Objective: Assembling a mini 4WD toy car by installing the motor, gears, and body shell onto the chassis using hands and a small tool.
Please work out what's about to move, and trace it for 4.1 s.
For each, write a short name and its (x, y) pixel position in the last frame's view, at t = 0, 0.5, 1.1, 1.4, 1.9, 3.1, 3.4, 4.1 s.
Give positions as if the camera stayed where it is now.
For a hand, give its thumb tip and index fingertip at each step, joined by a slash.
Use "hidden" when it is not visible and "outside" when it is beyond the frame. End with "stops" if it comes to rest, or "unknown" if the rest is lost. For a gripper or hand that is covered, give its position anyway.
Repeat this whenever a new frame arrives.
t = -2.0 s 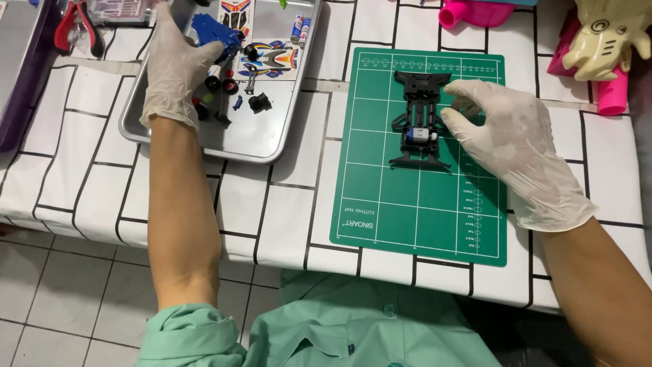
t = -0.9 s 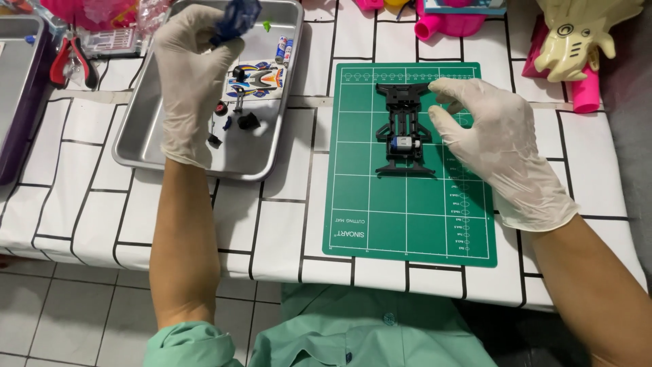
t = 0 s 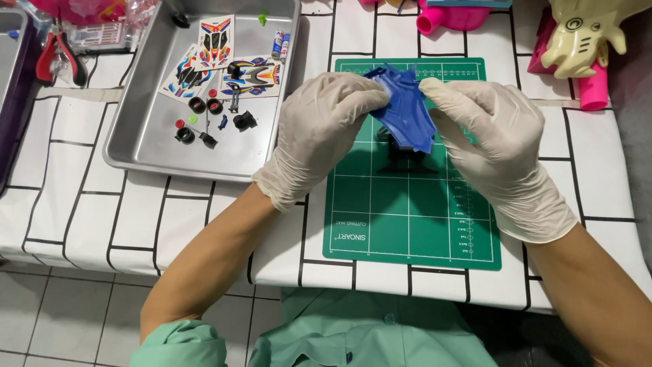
blue car body shell: (403, 107) (432, 101) (434, 87) (448, 87) (444, 84) (414, 146) (412, 149) (414, 154)
small blue plastic piece: (222, 121) (222, 121) (222, 121) hidden hidden (366, 107) (375, 118) (382, 126)
left hand: (374, 93)/(383, 94) (399, 114)/(403, 79) (404, 121)/(398, 77) (299, 50)/(289, 58) (224, 130)/(224, 113) (364, 113)/(377, 99) (370, 121)/(380, 118) (375, 126)/(388, 123)
right hand: (429, 96)/(429, 82) (440, 97)/(442, 80) (440, 104)/(451, 78) (450, 99)/(462, 83) (445, 94)/(457, 66) (419, 149)/(408, 127) (417, 155)/(404, 130) (419, 160)/(404, 133)

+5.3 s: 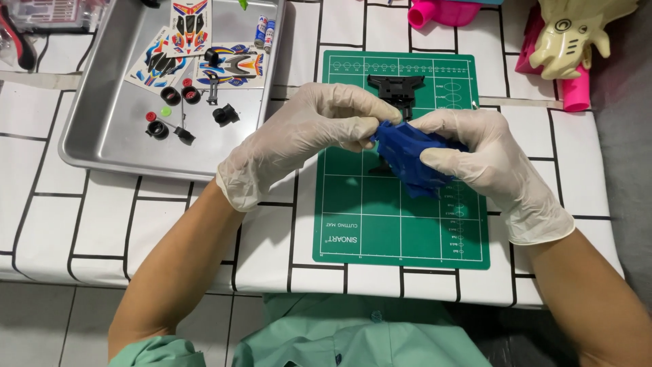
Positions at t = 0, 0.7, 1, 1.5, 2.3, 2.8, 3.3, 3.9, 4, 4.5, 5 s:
blue car body shell: (413, 156) (411, 155) (413, 154) (414, 153) (414, 155) (416, 159) (418, 154) (417, 159) (417, 163) (417, 165) (421, 144)
left hand: (377, 126)/(393, 121) (377, 124)/(400, 109) (377, 125)/(398, 111) (380, 135)/(395, 107) (382, 137)/(391, 108) (382, 139)/(393, 117) (385, 134)/(397, 103) (380, 138)/(395, 104) (382, 143)/(397, 115) (381, 149)/(393, 121) (394, 158)/(410, 113)
right hand: (422, 155)/(401, 134) (421, 154)/(405, 131) (424, 153)/(408, 131) (425, 151)/(412, 126) (423, 150)/(412, 122) (423, 153)/(408, 125) (429, 148)/(409, 116) (429, 157)/(409, 122) (421, 162)/(402, 132) (417, 161)/(405, 132) (426, 147)/(415, 114)

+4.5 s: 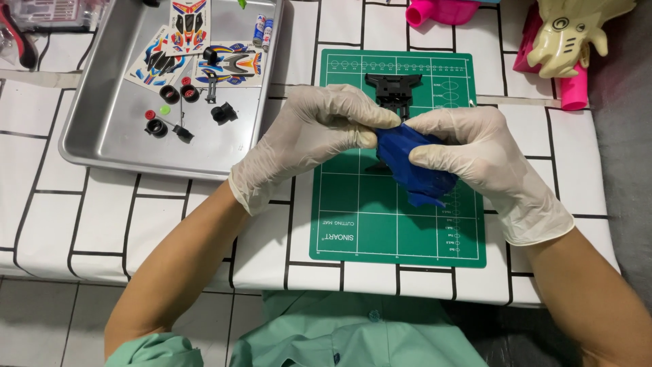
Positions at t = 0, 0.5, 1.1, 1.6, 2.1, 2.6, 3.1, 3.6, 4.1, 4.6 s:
blue car body shell: (413, 162) (416, 140) (390, 124) (397, 108) (418, 106) (409, 132) (409, 140) (410, 136) (415, 132) (412, 127)
black car chassis with motor: (392, 99) (392, 99) (392, 99) (392, 99) (393, 127) (395, 132) (391, 132) (389, 132) (390, 128) (386, 124)
left hand: (376, 146)/(388, 118) (388, 154)/(404, 110) (375, 92)/(380, 91) (359, 77)/(376, 68) (380, 110)/(373, 54) (381, 110)/(373, 48) (385, 119)/(389, 79) (382, 115)/(388, 68) (386, 119)/(390, 68) (385, 121)/(389, 68)
right hand: (413, 157)/(401, 129) (422, 144)/(411, 111) (399, 191)/(399, 79) (407, 161)/(406, 76) (427, 145)/(420, 80) (419, 173)/(403, 110) (426, 189)/(405, 115) (428, 188)/(413, 118) (433, 179)/(421, 120) (426, 166)/(418, 115)

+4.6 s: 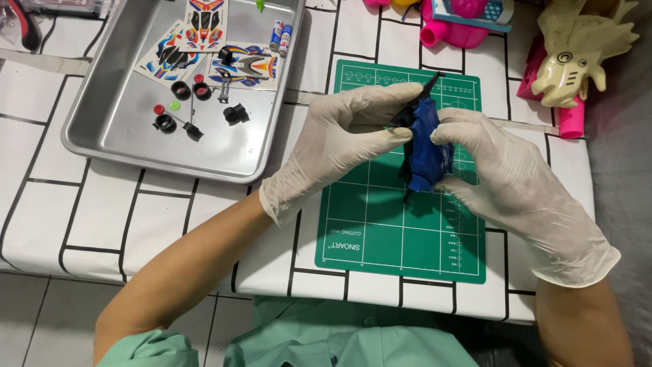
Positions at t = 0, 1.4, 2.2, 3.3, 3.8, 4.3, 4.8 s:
blue car body shell: (427, 146) (408, 135) (403, 137) stops
black car chassis with motor: (412, 143) (406, 140) (401, 142) (396, 141) stops
left hand: (409, 139)/(416, 89) (409, 131)/(405, 108) (402, 121)/(400, 112) (399, 119)/(402, 112) (406, 145)/(391, 123) (402, 156)/(383, 133) (403, 155)/(383, 121)
right hand: (437, 183)/(436, 135) (425, 170)/(418, 119) (413, 198)/(411, 119) (399, 176)/(408, 116) (403, 168)/(412, 113) (400, 173)/(403, 118) (406, 177)/(399, 123)

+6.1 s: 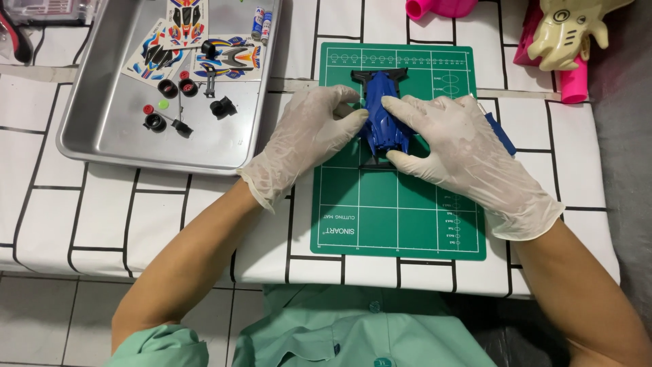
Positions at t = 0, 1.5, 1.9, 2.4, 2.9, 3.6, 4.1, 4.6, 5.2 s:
black toy wheel: (168, 89) (159, 78) hidden hidden hidden hidden hidden hidden hidden
small black plastic piece: (229, 105) (229, 105) (229, 105) (229, 105) (229, 105) (229, 105) (221, 83) stops
left hand: (368, 113)/(358, 96) (188, 94)/(182, 79) (156, 78)/(173, 71) (193, 80)/(184, 79) (184, 100)/(178, 89) (212, 112)/(212, 100) (193, 100)/(173, 78) (189, 103)/(168, 91) (179, 106)/(168, 101)
right hand: (389, 156)/(385, 100) (462, 77)/(454, 59) (517, 54)/(490, 71) (502, 60)/(493, 39) (501, 59)/(493, 41) (498, 60)/(490, 43) stops

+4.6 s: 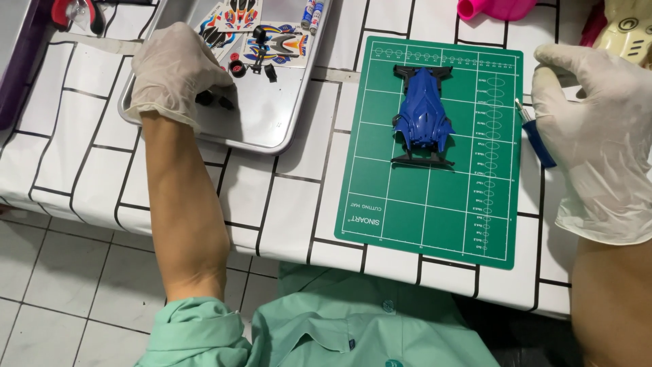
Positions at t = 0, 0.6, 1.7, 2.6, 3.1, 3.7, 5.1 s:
black toy wheel: hidden hidden (406, 112) (428, 90) (436, 108) (437, 109) (438, 115)
thin metal axle: hidden hidden hidden (454, 98) (449, 112) (450, 114) hidden
left hand: (234, 85)/(217, 72) (225, 86)/(216, 80) (433, 116)/(436, 108) (429, 100)/(446, 77) (438, 118)/(453, 92) (438, 121)/(453, 94) (437, 133)/(449, 98)
right hand: (546, 64)/(541, 48) (549, 62)/(540, 51) (433, 128)/(432, 109) (476, 101)/(465, 101) (459, 120)/(458, 117) (459, 122)/(455, 117) (466, 119)/(457, 115)

